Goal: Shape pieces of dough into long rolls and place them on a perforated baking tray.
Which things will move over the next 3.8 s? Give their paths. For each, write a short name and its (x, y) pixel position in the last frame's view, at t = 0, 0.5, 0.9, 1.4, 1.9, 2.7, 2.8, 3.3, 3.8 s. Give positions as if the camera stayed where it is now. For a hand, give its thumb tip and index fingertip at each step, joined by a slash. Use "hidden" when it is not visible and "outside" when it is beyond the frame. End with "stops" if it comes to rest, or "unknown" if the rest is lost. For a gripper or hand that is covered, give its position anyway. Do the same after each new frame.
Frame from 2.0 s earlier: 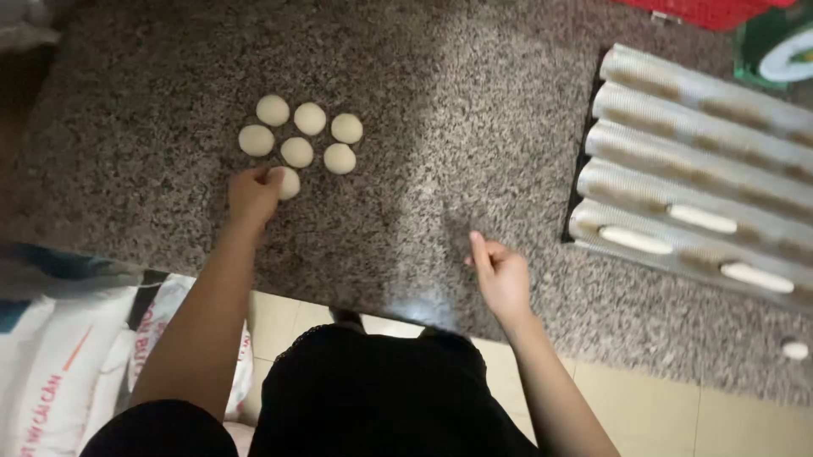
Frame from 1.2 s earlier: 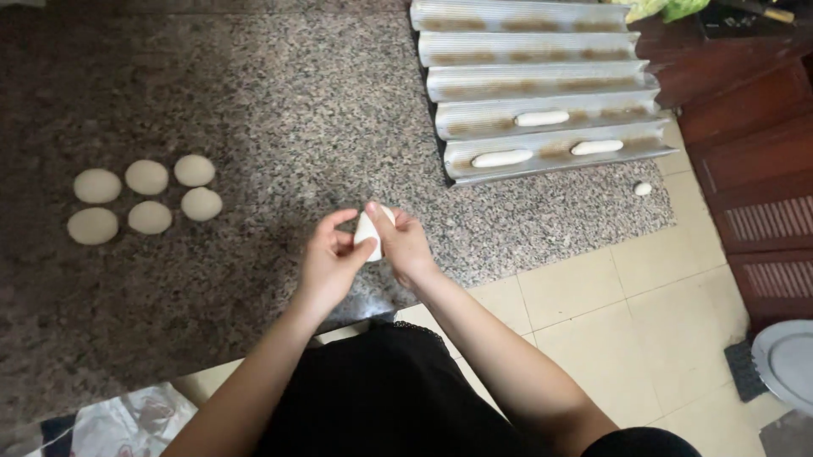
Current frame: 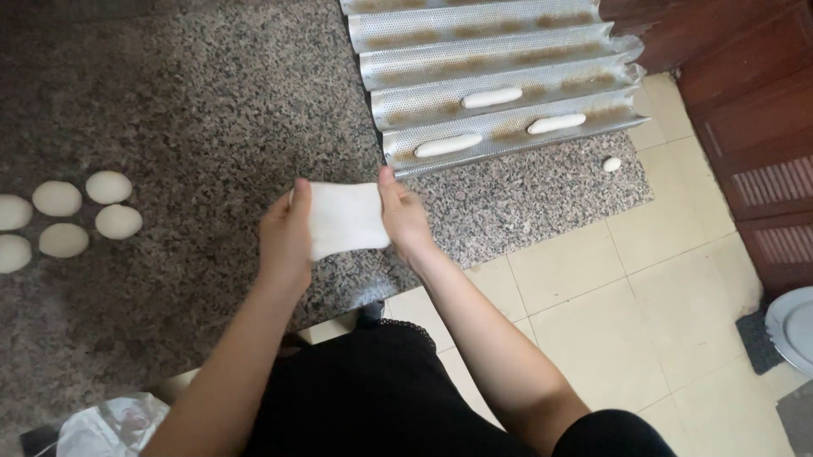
white dough piece: (346, 217) (318, 203) (302, 207) (312, 206) (321, 205) (304, 200) (302, 200) (299, 206) (313, 215)
left hand: (300, 183)/(316, 195) (283, 223)/(300, 227) (276, 250)/(281, 244) (306, 211)/(299, 185) (310, 211)/(301, 182) (309, 226)/(305, 189) (311, 235)/(306, 205) (313, 236)/(303, 200) (313, 243)/(305, 203)
right hand: (388, 172)/(374, 198) (318, 200)/(318, 190) (329, 266)/(302, 255) (320, 206)/(303, 179) (333, 204)/(323, 183) (324, 219)/(308, 191) (325, 228)/(311, 204) (320, 229)/(305, 201) (335, 232)/(313, 200)

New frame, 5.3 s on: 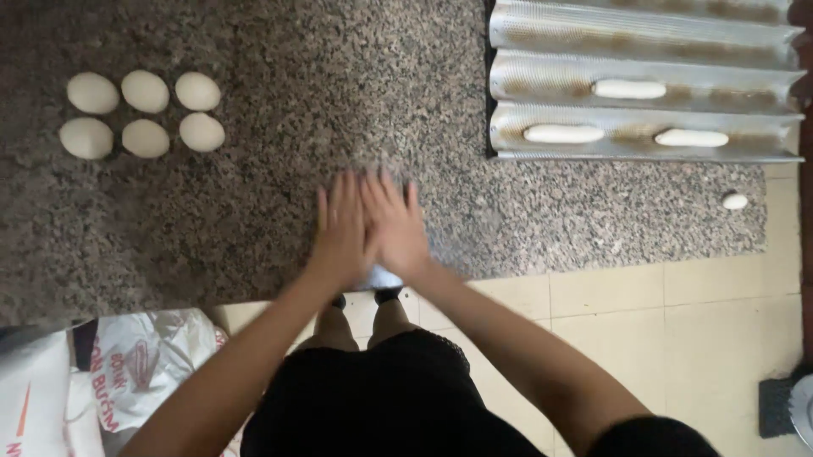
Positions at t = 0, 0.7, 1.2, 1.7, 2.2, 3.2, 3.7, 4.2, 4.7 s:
white dough piece: hidden hidden (372, 162) (367, 211) (366, 208) (372, 163) (372, 201) (372, 241) (386, 256)
left hand: (382, 222)/(361, 181) (390, 227)/(369, 172) (382, 129)/(349, 78) (389, 233)/(365, 182) (387, 250)/(367, 192) (378, 125)/(334, 79) (377, 190)/(350, 134) (366, 284)/(369, 239) (359, 278)/(362, 252)
right hand: (366, 215)/(359, 176) (366, 197)/(374, 151) (359, 113)/(370, 67) (365, 216)/(367, 174) (364, 230)/(364, 188) (370, 122)/(382, 73) (356, 176)/(361, 128) (387, 276)/(380, 238) (407, 266)/(405, 249)

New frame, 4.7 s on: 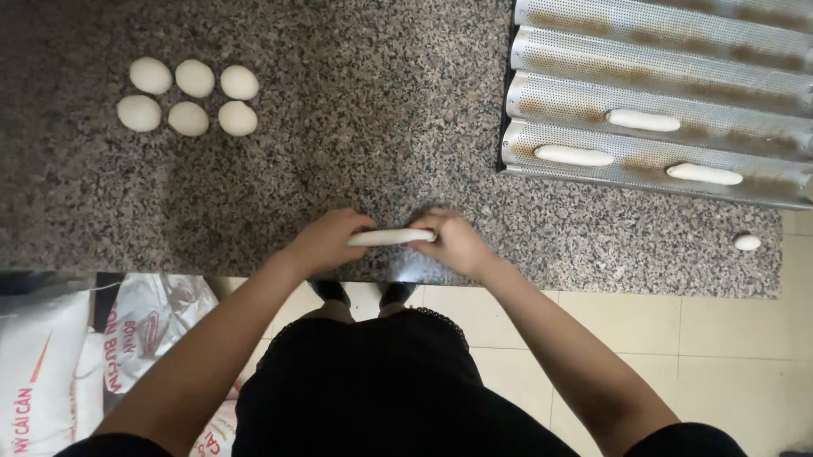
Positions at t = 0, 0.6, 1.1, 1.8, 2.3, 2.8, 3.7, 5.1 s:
white dough piece: (391, 237) (463, 260) (523, 277) (689, 202) (734, 150) (728, 154) (702, 144) (702, 144)
small dough lump: (747, 242) (747, 242) (747, 242) (747, 242) (747, 242) (747, 242) (747, 242) (483, 99)
left hand: (363, 255)/(370, 233) (454, 286)/(441, 272) (501, 289)/(502, 267) (675, 209)/(667, 197) (713, 156)/(715, 142) (706, 156)/(713, 146) (700, 173)/(713, 164) (424, 246)/(429, 228)
right hand: (410, 249)/(411, 233) (482, 283)/(479, 251) (541, 304)/(548, 275) (727, 217)/(723, 195) (776, 162)/(771, 145) (766, 172)/(764, 153) (798, 227)/(796, 216) (490, 109)/(491, 93)

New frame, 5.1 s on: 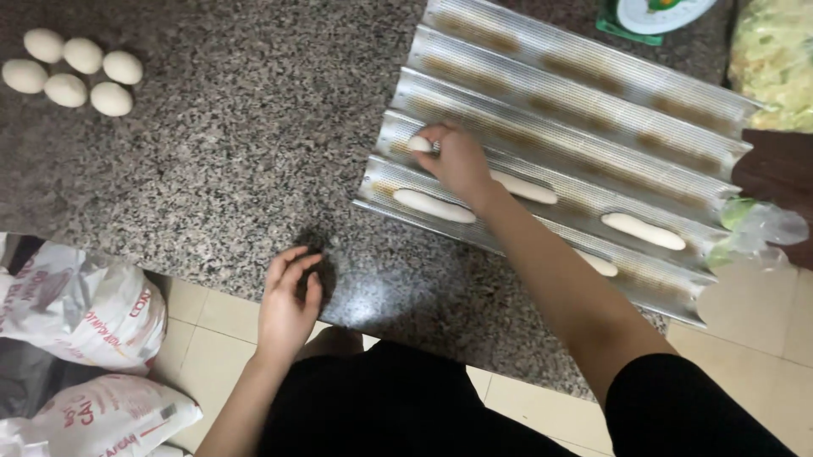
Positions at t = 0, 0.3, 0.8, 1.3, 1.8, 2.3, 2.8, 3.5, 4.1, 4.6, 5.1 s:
small dough lump: (420, 145) (423, 153) (417, 151) (447, 145) stops
white dough piece: (24, 76) (24, 76) (24, 76) (24, 76) (24, 76) (24, 76) (24, 76) (67, 95) (18, 151) outside (46, 142)
left hand: (316, 278)/(323, 261) (307, 277)/(313, 258) (316, 280)/(319, 259) (334, 262)/(347, 247) (350, 288)/(369, 275) (203, 279)/(213, 264) (119, 209)/(129, 200) (51, 95)/(60, 86) outside/(2, 116) outside outside
right hand: (415, 156)/(420, 140) (413, 161)/(416, 146) (418, 153)/(419, 141) (455, 226)/(451, 219) (444, 345)/(440, 335) (369, 389)/(367, 379) (272, 316)/(273, 306) (60, 149)/(70, 140) outside/(12, 127) outside (69, 109)/(62, 135)

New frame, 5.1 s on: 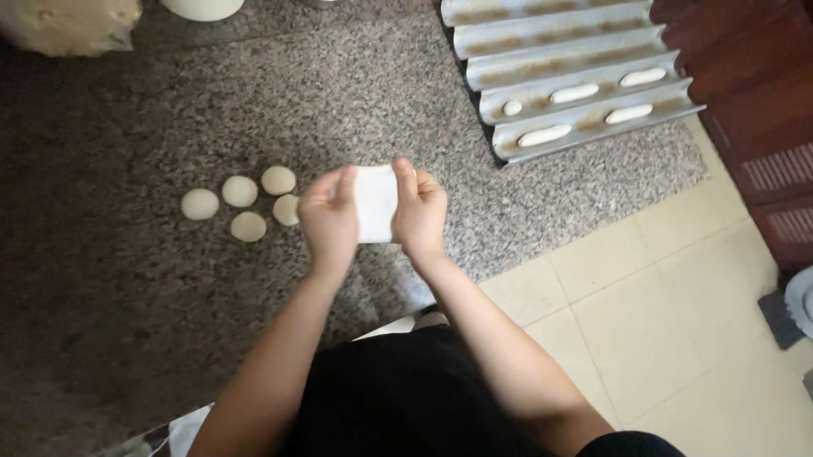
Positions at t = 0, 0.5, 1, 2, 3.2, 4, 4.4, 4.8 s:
white dough piece: (375, 203) (448, 178) (449, 50) (402, 176) (405, 189) (406, 189) (411, 196) (415, 200)
left hand: (355, 169)/(358, 176) (400, 148)/(429, 158) (380, 210)/(376, 215) (414, 211)/(403, 187) (415, 223)/(409, 193) (410, 221)/(406, 195) (420, 232)/(418, 199) (420, 233)/(412, 190)
right hand: (405, 160)/(397, 185) (468, 137)/(431, 163) (445, 101)/(435, 86) (428, 200)/(412, 181) (430, 215)/(416, 191) (428, 210)/(418, 196) (432, 228)/(417, 201) (436, 211)/(424, 198)

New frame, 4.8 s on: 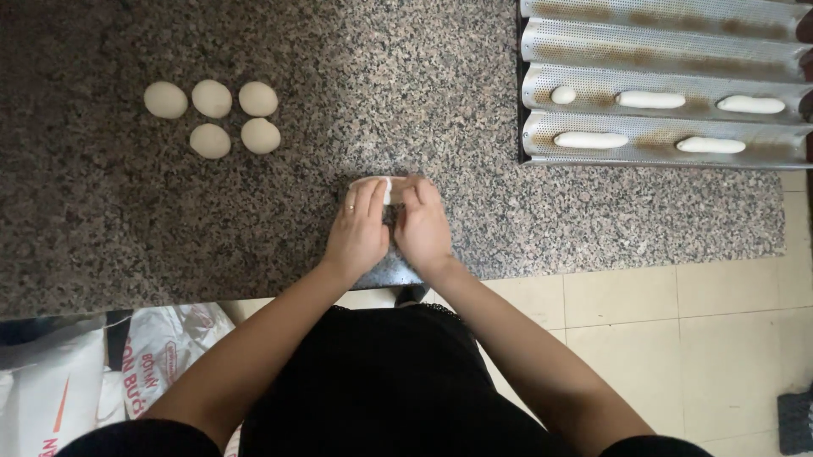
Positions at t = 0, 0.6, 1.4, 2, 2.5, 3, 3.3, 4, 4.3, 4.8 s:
white dough piece: (386, 189) (385, 187) (387, 178) (388, 171) (394, 170) (392, 182) (392, 190) (390, 206) (388, 237) (408, 239)
left hand: (382, 227)/(385, 178) (380, 232)/(383, 187) (399, 179)/(381, 145) (399, 131)/(370, 86) (406, 142)/(375, 91) (399, 188)/(380, 138) (397, 173)/(370, 127) (402, 222)/(388, 175) (366, 259)/(368, 213) (388, 265)/(385, 245)
right hand: (406, 209)/(398, 190) (404, 219)/(394, 192) (388, 178)/(388, 148) (377, 118)/(393, 80) (383, 125)/(395, 83) (380, 172)/(387, 137) (379, 165)/(387, 130) (391, 215)/(390, 174) (415, 265)/(427, 218) (432, 252)/(429, 228)

